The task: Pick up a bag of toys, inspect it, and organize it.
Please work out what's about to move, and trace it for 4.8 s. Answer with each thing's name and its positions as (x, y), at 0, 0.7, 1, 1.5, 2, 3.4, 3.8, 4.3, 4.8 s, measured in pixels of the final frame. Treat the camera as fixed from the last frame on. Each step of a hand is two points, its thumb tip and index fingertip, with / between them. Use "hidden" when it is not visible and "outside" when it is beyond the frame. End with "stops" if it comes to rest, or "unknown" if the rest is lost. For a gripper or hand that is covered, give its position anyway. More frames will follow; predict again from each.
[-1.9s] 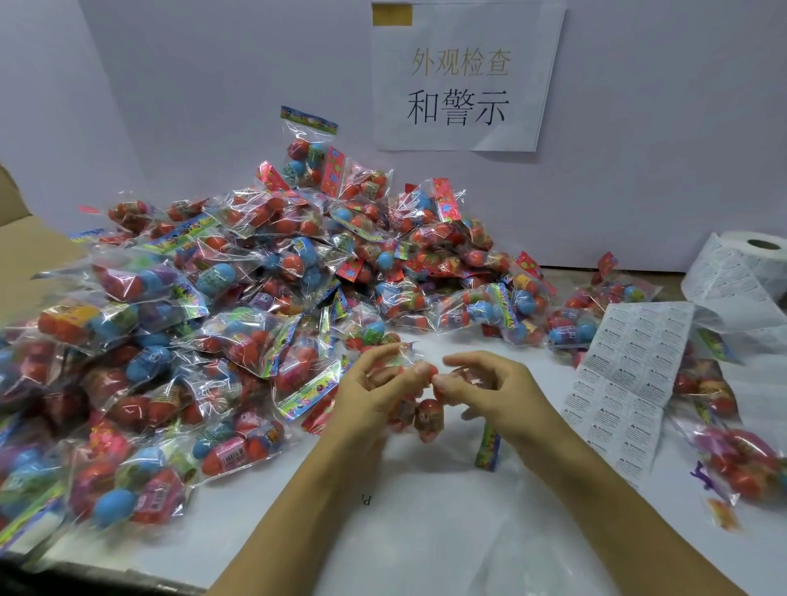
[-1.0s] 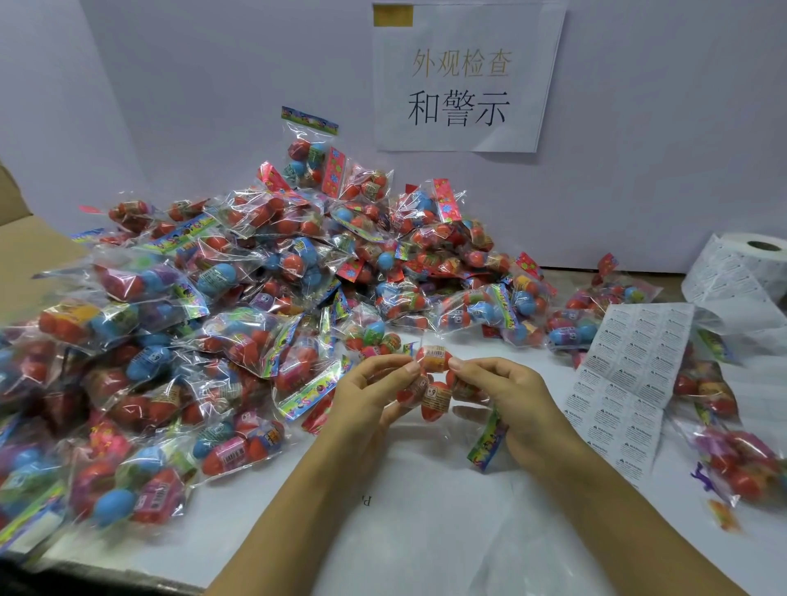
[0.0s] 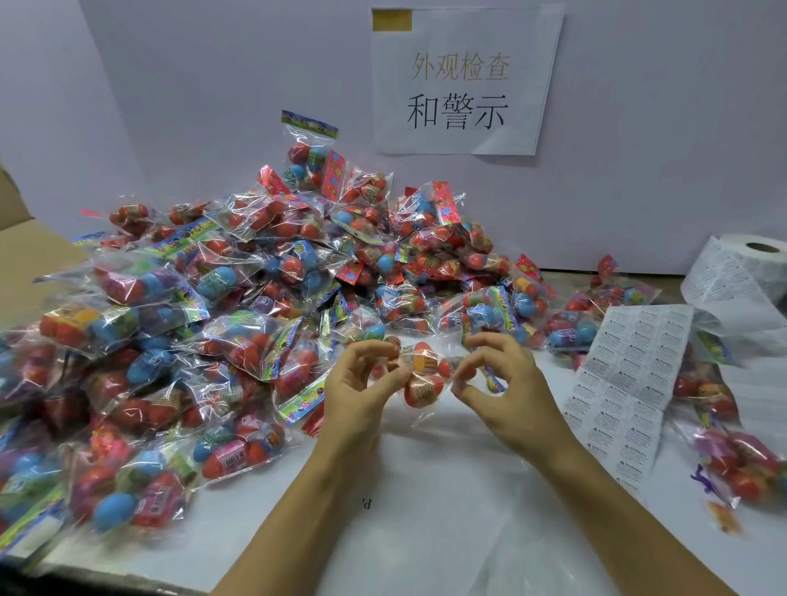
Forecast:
clear bag of red toy eggs: (433, 371) (448, 383) (430, 396) (433, 417) (429, 424) (431, 430) (425, 417) (422, 410) (429, 418)
left hand: (411, 372)/(396, 351) (413, 369)/(403, 345) (407, 367)/(407, 351) (431, 374)/(428, 385) (430, 370)/(425, 370) (436, 386)/(434, 390) (417, 367)/(427, 369) (406, 361)/(410, 361) (428, 363)/(425, 370)
right hand: (451, 384)/(455, 383) (470, 360)/(469, 361) (457, 374)/(450, 356) (445, 367)/(446, 382) (446, 361)/(433, 381) (434, 385)/(438, 385) (454, 371)/(442, 369) (469, 353)/(457, 360) (440, 380)/(437, 377)

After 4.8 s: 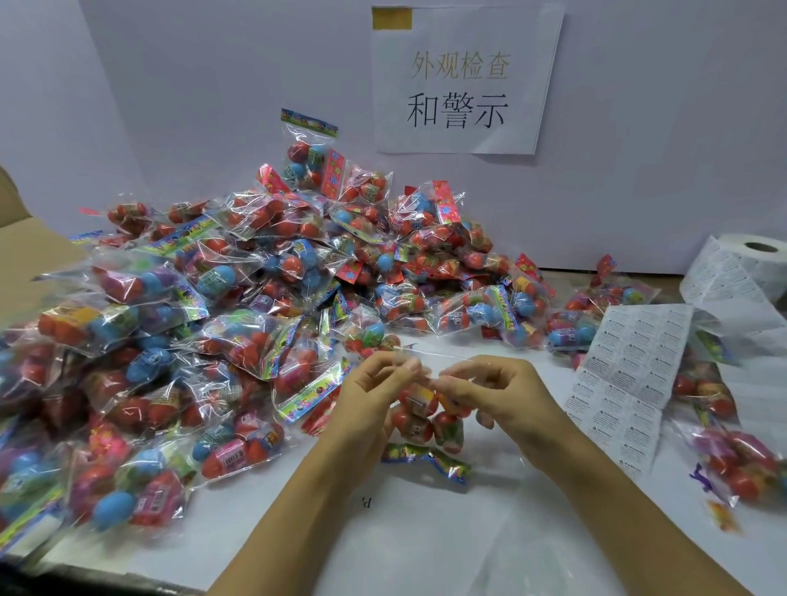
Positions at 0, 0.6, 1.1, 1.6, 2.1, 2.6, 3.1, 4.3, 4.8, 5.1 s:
clear bag of red toy eggs: (429, 417) (422, 412) (420, 408) (419, 404) (442, 423) (439, 382) (437, 369) (435, 409) stops
left hand: (427, 362)/(425, 369) (417, 367)/(424, 375) (413, 363)/(421, 368) (402, 354)/(414, 360) (417, 351)/(427, 381) (419, 365)/(413, 352) (428, 381)/(412, 364) (420, 380)/(418, 371) (412, 355)/(427, 371) (409, 350)/(424, 369)
right hand: (440, 379)/(437, 376) (453, 376)/(451, 345) (449, 372)/(443, 369) (457, 361)/(447, 368) (459, 360)/(452, 381) (470, 344)/(453, 360) (456, 367)/(457, 349) (443, 372)/(437, 383) (439, 380)/(432, 389) (451, 361)/(439, 375)

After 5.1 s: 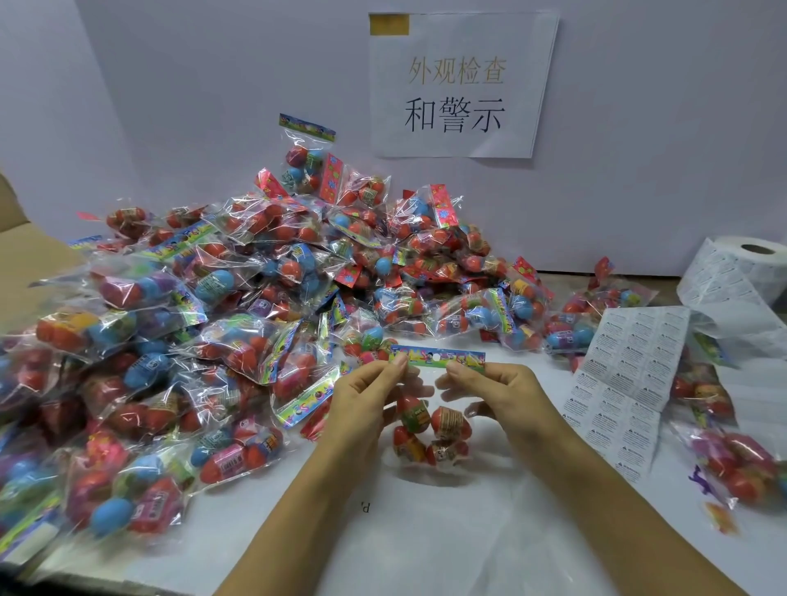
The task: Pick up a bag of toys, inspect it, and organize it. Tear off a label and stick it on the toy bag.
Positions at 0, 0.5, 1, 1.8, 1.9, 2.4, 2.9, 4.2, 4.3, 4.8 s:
clear bag of red toy eggs: (433, 415) (432, 404) (438, 388) (433, 395) (432, 396) (440, 389) stops
long white strip of labels: (617, 394) (617, 394) (617, 394) (617, 394) (617, 394) (617, 394) (604, 422) (565, 435) (566, 436) (572, 431)
left hand: (407, 354)/(422, 372) (422, 380)/(421, 383) (423, 377)/(422, 370) (413, 374)/(395, 363) (412, 375)/(396, 363) (522, 497)/(513, 451) (474, 478)/(483, 479) (485, 450)/(498, 447) (490, 446)/(494, 447) (491, 444)/(496, 445)
right hand: (449, 364)/(438, 378) (432, 391)/(428, 391) (441, 376)/(435, 386) (445, 380)/(447, 381) (449, 378)/(453, 377) (477, 351)/(475, 355) (500, 361)/(495, 418) (471, 436)/(478, 422) (472, 434)/(475, 425) (483, 425)/(481, 429)

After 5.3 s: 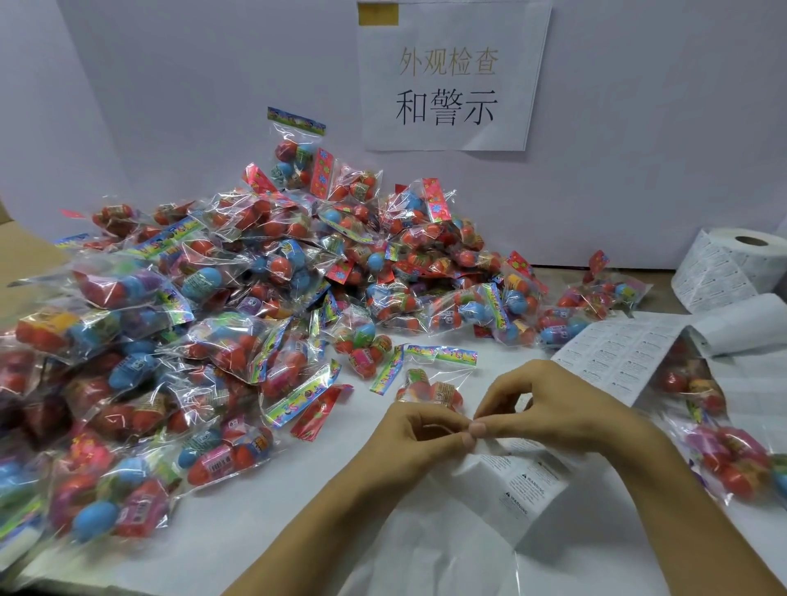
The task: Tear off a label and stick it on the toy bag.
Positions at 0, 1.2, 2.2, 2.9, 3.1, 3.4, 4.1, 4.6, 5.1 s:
clear bag of red toy eggs: (433, 385) (433, 385) (433, 385) (433, 385) (433, 385) (433, 385) (430, 392) (436, 377) (414, 350)
small white warning label: hidden hidden (479, 378) (446, 377) (439, 380) (471, 319) (502, 301) (516, 300) (475, 334)
long white strip of labels: (561, 426) (558, 424) (575, 422) (582, 408) stops
left hand: (477, 438)/(488, 433) (480, 438)/(491, 439) (486, 448)/(486, 430) (425, 377)/(444, 398) (425, 377)/(444, 397) (416, 384)/(406, 355) (418, 370)/(426, 382) (439, 385)/(428, 364) (420, 376)/(409, 354)
right hand: (468, 429)/(472, 419) (485, 434)/(485, 437) (482, 379)/(485, 384) (434, 387)/(441, 364) (440, 381)/(441, 382) (461, 351)/(476, 315) (437, 374)/(500, 300) (449, 366)/(513, 298) (473, 340)/(474, 339)

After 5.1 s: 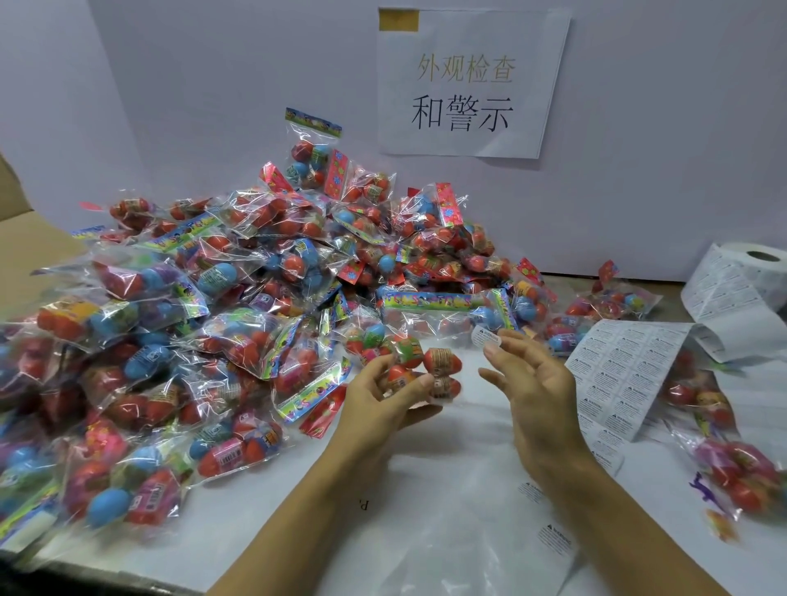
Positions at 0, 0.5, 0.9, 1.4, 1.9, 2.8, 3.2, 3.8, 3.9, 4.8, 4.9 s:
small white warning label: (486, 338) (439, 383) (440, 384) (441, 384) (449, 381) (441, 375) (442, 378) (440, 380) (443, 380) (438, 382) (433, 379)
left hand: (430, 378)/(419, 356) (419, 371)/(420, 357) (437, 384)/(419, 353) (444, 387)/(418, 352) (441, 387)/(419, 353) (432, 381)/(405, 347) (436, 378)/(411, 350) (441, 390)/(425, 355) (440, 390)/(428, 356) (427, 371)/(412, 354) (424, 370)/(411, 356)
right hand: (484, 345)/(485, 343) (444, 378)/(445, 383) (442, 380)/(444, 384) (442, 379)/(447, 381) (460, 358)/(459, 373) (451, 372)/(460, 380) (451, 376)/(465, 389) (446, 364)/(450, 365) (448, 366)/(450, 365) (451, 371)/(444, 364) (439, 381)/(440, 362)

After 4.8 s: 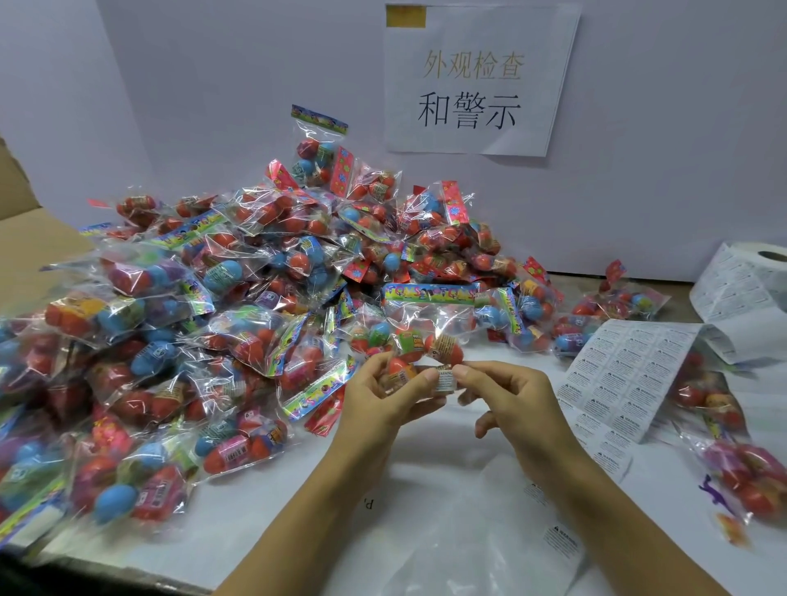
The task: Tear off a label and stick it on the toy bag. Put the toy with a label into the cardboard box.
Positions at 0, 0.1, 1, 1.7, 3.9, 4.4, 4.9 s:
clear bag of red toy eggs: (428, 343) (424, 344) (429, 343) (427, 342) (504, 379) hidden hidden
small white warning label: (444, 381) (439, 378) (439, 379) (437, 378) (512, 421) hidden hidden
left hand: (433, 370)/(418, 352) (430, 368)/(417, 355) (440, 382)/(429, 354) (437, 383)/(429, 357) (495, 445)/(485, 384) unknown
right hand: (458, 371)/(450, 363) (445, 380)/(446, 361) (454, 368)/(452, 364) (455, 374)/(450, 362) (513, 404)/(522, 389) unknown

